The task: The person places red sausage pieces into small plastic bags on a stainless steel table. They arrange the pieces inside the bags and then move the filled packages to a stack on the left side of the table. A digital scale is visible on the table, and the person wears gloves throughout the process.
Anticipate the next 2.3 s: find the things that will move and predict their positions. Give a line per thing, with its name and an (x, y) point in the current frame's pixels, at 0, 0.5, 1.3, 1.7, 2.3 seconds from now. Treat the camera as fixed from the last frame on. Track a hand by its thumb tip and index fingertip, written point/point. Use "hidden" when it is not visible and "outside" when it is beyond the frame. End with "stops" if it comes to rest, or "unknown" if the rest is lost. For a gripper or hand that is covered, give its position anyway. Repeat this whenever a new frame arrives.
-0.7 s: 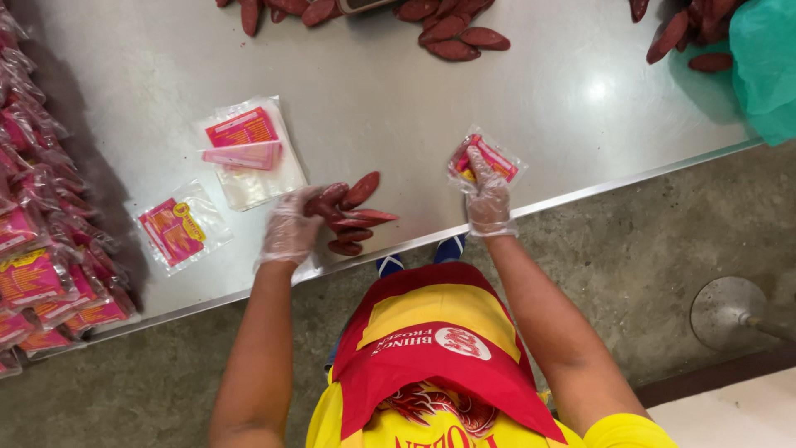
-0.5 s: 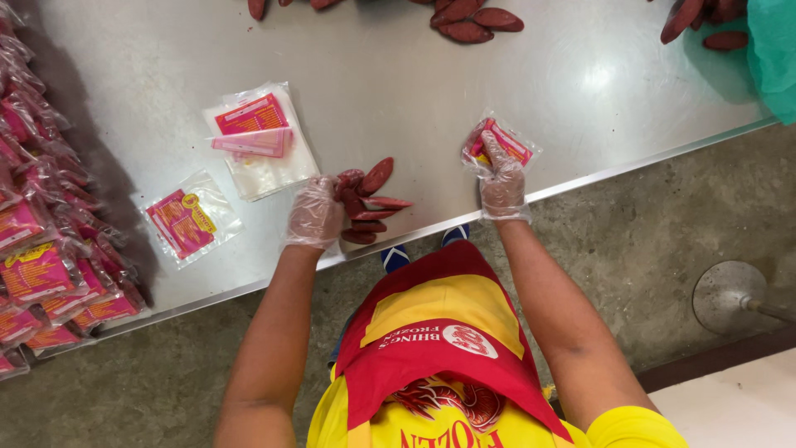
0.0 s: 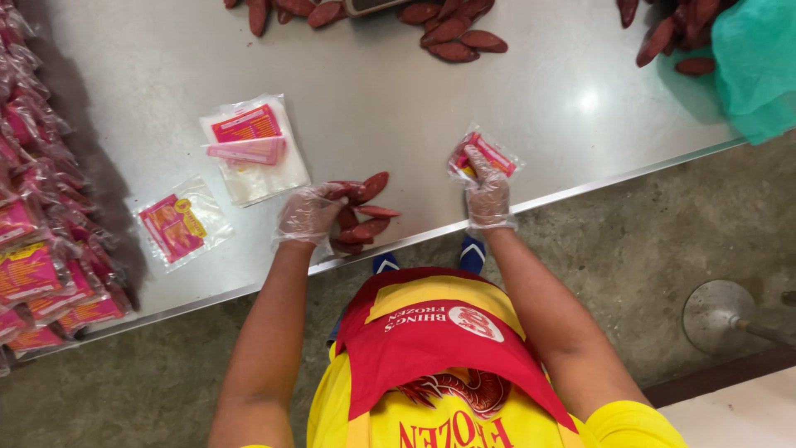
small clear plastic bag with pink and yellow label: (485, 158) (486, 166) (478, 167) stops
red sausage piece: (338, 190) (342, 193) (438, 208) hidden hidden
left hand: (343, 202)/(341, 189) (347, 195)/(338, 194) (443, 213)/(429, 206) (446, 197)/(440, 192) (338, 202)/(333, 178)
right hand: (464, 173)/(468, 149) (461, 180)/(466, 156) (469, 197)/(466, 167) (460, 203)/(454, 182) (471, 200)/(466, 167)

